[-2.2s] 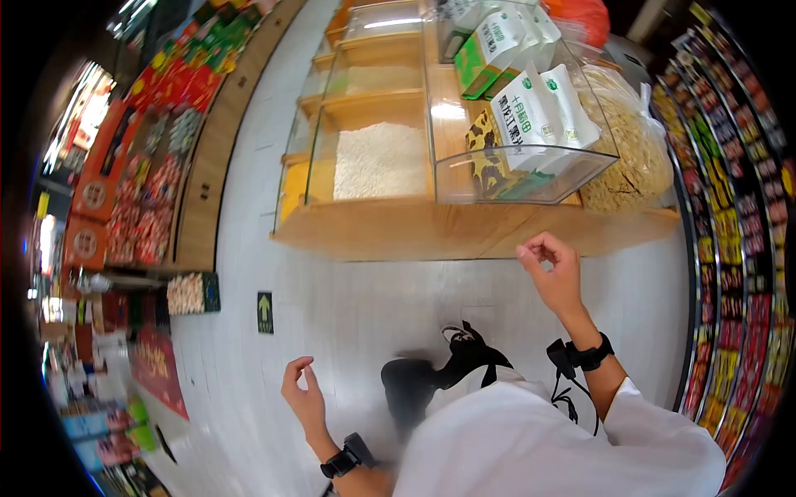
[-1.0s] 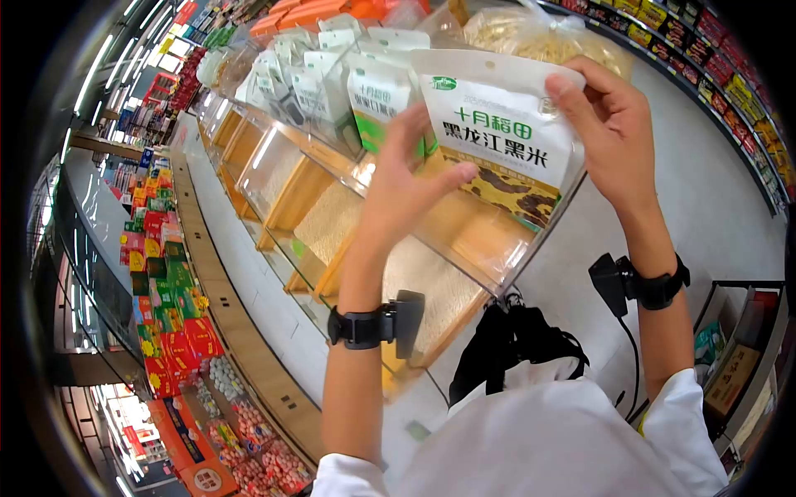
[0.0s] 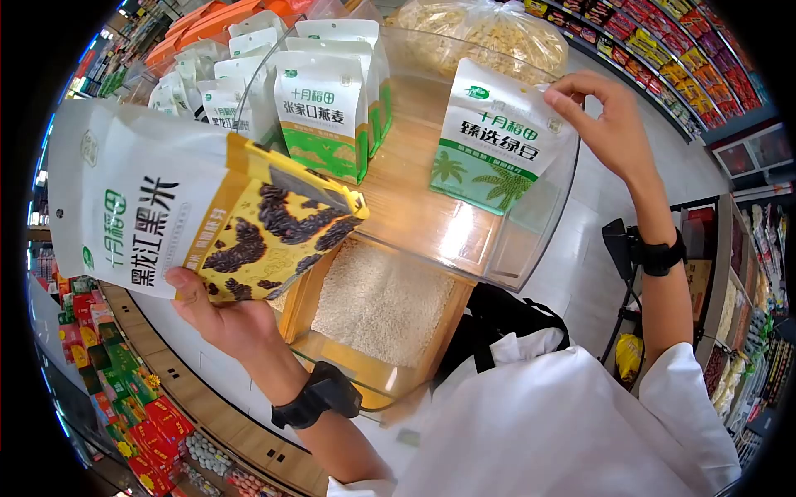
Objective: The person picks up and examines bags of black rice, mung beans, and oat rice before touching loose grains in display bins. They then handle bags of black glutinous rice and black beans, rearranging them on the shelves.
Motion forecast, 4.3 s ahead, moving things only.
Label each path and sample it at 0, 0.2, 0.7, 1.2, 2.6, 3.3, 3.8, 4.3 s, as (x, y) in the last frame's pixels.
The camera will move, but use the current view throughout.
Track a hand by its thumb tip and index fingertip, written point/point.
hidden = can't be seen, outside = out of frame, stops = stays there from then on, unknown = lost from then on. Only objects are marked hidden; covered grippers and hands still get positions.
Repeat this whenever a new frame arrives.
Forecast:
white and yellow bag of black rice: (199, 211) (206, 193) (379, 101) (442, 116) (400, 227) (465, 52) hidden hidden
white and green bag of mung beans: (500, 139) (500, 135) (521, 151) (550, 119) (496, 201) (504, 168) hidden hidden
left hand: (172, 276)/(178, 232) (176, 260)/(181, 219) (335, 136)/(312, 118) (407, 129)/(392, 102) (472, 238)/(399, 271) (439, 104)/(367, 107) unknown
right hand: (550, 98)/(555, 94) (547, 91)/(552, 88) (534, 86)/(537, 92) (561, 48)/(554, 70) (602, 214)/(554, 194) (500, 93)/(321, 34) unknown

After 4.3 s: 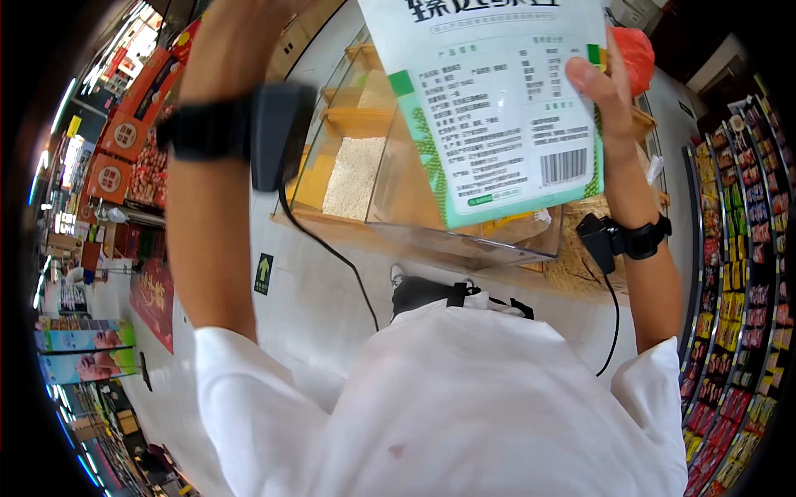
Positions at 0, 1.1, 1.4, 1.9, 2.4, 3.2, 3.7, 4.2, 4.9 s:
white and yellow bag of black rice: hidden (584, 117) (543, 113) (474, 92) (419, 81) (411, 120) (403, 109) stops
white and green bag of mung beans: hidden (369, 96) (422, 85) (441, 95) (438, 147) (420, 182) stops
clear yellow-labeled bag of oat rice: (516, 226) (516, 226) (516, 226) (516, 226) (516, 226) (521, 210) (544, 155) (507, 74) (498, 187)

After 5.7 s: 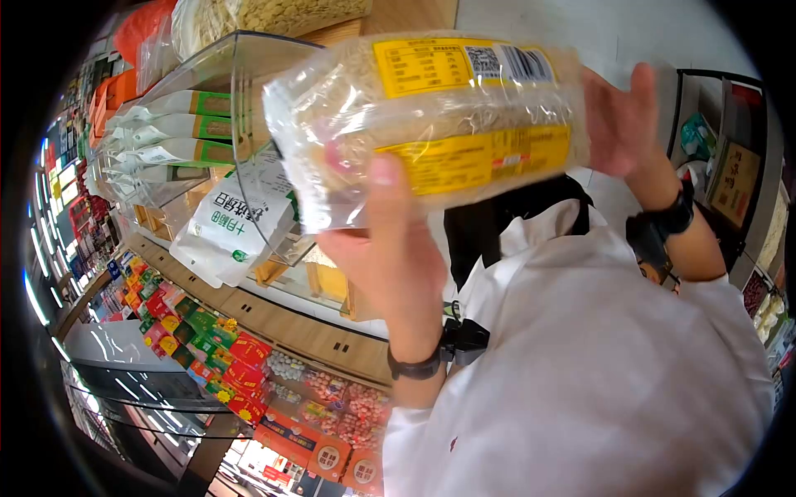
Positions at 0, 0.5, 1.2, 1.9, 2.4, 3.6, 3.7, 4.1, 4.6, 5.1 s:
clear yellow-labeled bag of oat rice: (429, 122) (498, 145) (488, 134) (496, 123) (482, 126) (441, 351) (449, 352) (434, 357) (422, 361) (447, 359)
left hand: (382, 147)/(327, 123) (386, 178)/(394, 126) (364, 199)/(362, 148) (358, 192)/(368, 132) (350, 202)/(365, 149) (424, 447)/(393, 435) (433, 445)/(399, 439) (422, 450)/(379, 423) (399, 425)/(384, 400) (455, 422)/(407, 426)
right hand: (637, 64)/(526, 51) (620, 107)/(583, 78) (616, 98)/(582, 67) (625, 104)/(595, 41) (585, 95)/(558, 60) (486, 403)/(410, 325) (474, 406)/(419, 334) (474, 403)/(422, 378) (464, 420)/(436, 438) (469, 407)/(422, 409)

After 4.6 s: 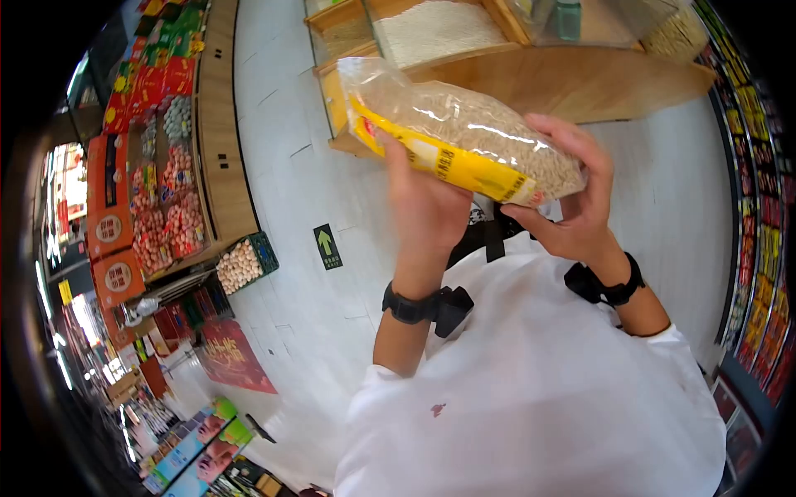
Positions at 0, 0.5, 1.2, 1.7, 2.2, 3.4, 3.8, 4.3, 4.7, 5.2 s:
clear yellow-labeled bag of oat rice: (463, 137) (476, 168) (489, 190) (424, 200) (408, 199) (429, 189) (428, 191) (425, 190) (425, 170) (444, 78)
left hand: (377, 132)/(418, 93) (503, 186)/(433, 123) (492, 185)/(479, 170) (398, 193)/(404, 137) (370, 159)/(380, 118) (419, 169)/(407, 126) (417, 172)/(406, 126) (404, 168)/(397, 130) (397, 155)/(429, 116) (398, 33)/(384, 35)
right hand: (514, 196)/(553, 136) (509, 200)/(532, 115) (513, 186)/(513, 165) (503, 262)/(483, 191) (490, 234)/(473, 157) (515, 202)/(487, 133) (514, 203)/(488, 135) (510, 203)/(484, 135) (497, 179)/(467, 137) (468, 147)/(470, 71)

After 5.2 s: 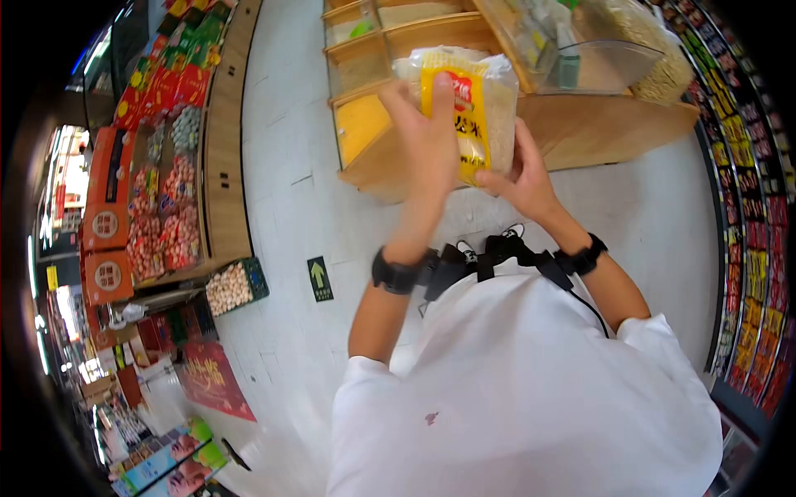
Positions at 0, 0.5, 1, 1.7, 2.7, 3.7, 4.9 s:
clear yellow-labeled bag of oat rice: (466, 118) (503, 110) (516, 117) (535, 143) (537, 122) (566, 82) (558, 103)
left hand: (434, 75)/(418, 75) (459, 23)/(470, 28) (469, 33)/(479, 42) (500, 54)/(501, 54) outside (517, 197)/(478, 178) (525, 215)/(531, 208)
right hand: (484, 178)/(486, 114) (530, 132)/(507, 111) (555, 122)/(514, 119) (562, 157)/(537, 141) (576, 136)/(544, 125) (604, 97)/(563, 76) (594, 113)/(549, 97)

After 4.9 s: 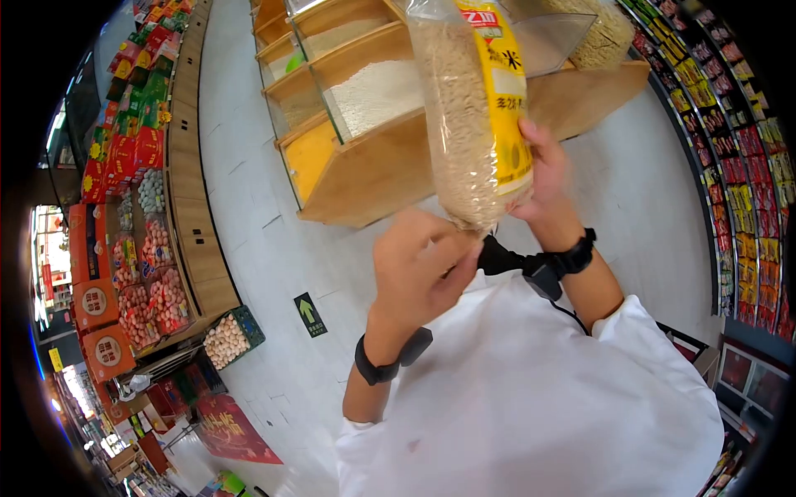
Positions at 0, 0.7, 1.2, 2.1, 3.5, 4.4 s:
clear yellow-labeled bag of oat rice: (475, 109) (507, 118) (532, 138) (521, 85) (529, 85) (523, 100)
left hand: (463, 239)/(466, 234) (518, 253)/(529, 248) (476, 191)/(454, 150) (510, 73)/(496, 69) (492, 87)/(493, 82) (473, 105)/(476, 96)
right hand: (520, 108)/(466, 103) (520, 137)/(459, 128) (535, 169)/(534, 198) (586, 102)/(555, 100) (584, 83)/(567, 85) (573, 91)/(554, 97)

